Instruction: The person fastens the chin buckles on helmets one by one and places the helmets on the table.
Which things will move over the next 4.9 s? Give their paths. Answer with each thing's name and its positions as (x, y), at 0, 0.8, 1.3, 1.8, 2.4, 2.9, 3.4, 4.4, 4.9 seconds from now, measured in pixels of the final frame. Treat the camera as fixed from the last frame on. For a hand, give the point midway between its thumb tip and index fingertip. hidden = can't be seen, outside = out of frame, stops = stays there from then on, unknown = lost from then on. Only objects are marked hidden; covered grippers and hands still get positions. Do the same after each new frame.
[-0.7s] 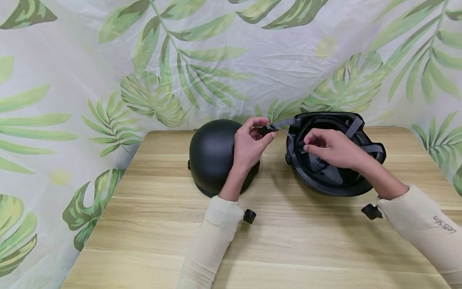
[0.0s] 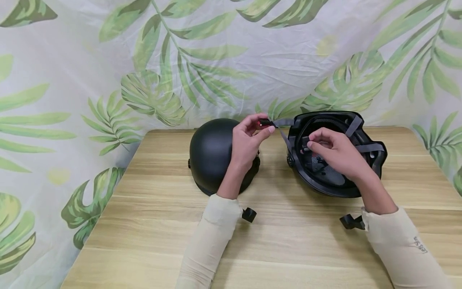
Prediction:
black helmet with red chin buckle: (334, 154) (331, 151) (329, 152) (326, 153) stops
left hand: (262, 123) (255, 114) (252, 112) (265, 106) (301, 124) (301, 132) (303, 133) (306, 137) (307, 137)
right hand: (298, 143) (307, 138) (317, 133) (317, 133) (318, 132) (319, 131) stops

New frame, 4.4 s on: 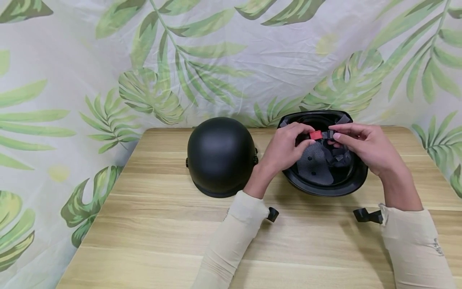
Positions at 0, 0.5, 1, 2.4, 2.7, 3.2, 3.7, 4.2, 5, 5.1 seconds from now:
left hand: (305, 137) (305, 137) (305, 136) (303, 136) (303, 136) (302, 139) (299, 145) (297, 145) (295, 149) (295, 149)
right hand: (321, 132) (320, 130) (319, 131) (315, 136) (314, 136) (315, 138) (309, 144) (308, 149) (305, 153) (304, 154)

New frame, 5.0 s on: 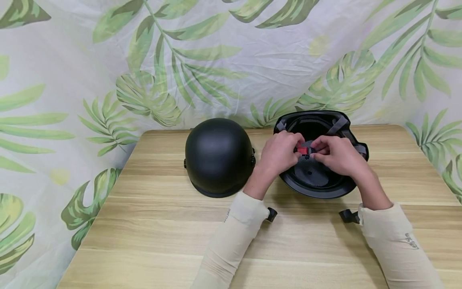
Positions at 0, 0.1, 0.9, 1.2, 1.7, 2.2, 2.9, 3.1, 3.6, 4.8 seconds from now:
black helmet with red chin buckle: (318, 154) (318, 154) (319, 151) (320, 151) (321, 152) (322, 154) (324, 150) (323, 149) (323, 146) (318, 144)
left hand: (291, 148) (291, 148) (292, 137) (286, 132) (276, 129) (275, 136) (274, 142) (273, 142) (276, 138) (281, 131)
right hand: (301, 152) (300, 153) (322, 135) (332, 131) (338, 135) (347, 149) (354, 145) (351, 145) (349, 144) (340, 150)

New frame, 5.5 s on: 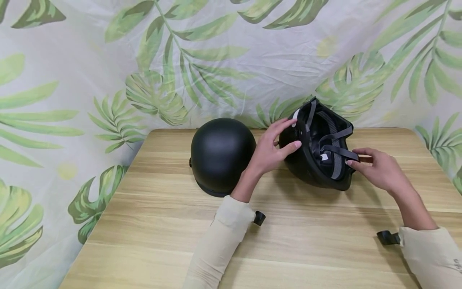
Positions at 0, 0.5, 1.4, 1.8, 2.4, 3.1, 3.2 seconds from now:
black helmet with red chin buckle: (318, 146) (313, 147) (310, 148) stops
right hand: (339, 156) (330, 160) (328, 166) (326, 168) (325, 146) (311, 130) (311, 130)

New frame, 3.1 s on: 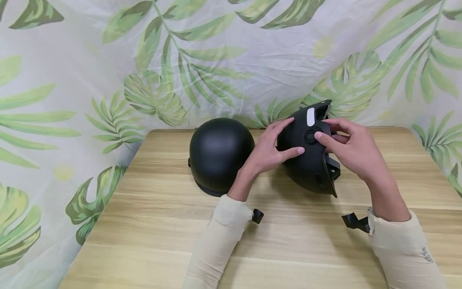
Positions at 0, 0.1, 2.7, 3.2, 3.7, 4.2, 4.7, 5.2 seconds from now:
black helmet with red chin buckle: (308, 149) (307, 149) (326, 147) (330, 147) stops

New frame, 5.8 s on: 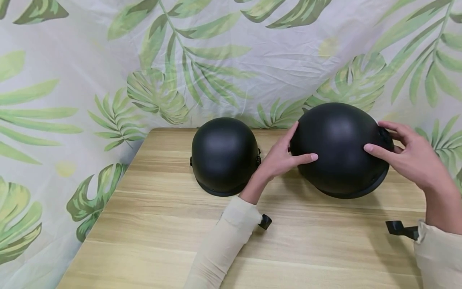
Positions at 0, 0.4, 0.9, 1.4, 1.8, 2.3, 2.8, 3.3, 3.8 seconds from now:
black helmet with red chin buckle: (340, 150) (345, 151) (349, 153) (351, 154) (351, 155) (351, 156) (349, 158) (346, 163) (346, 164)
left hand: (297, 137) (300, 141) (305, 143) (307, 144) (308, 145) (309, 146) (310, 147) (312, 152) (312, 152)
right hand: (360, 133) (363, 135) (363, 133) (366, 133) (367, 134) (366, 135) (367, 139) (362, 144) (361, 145)

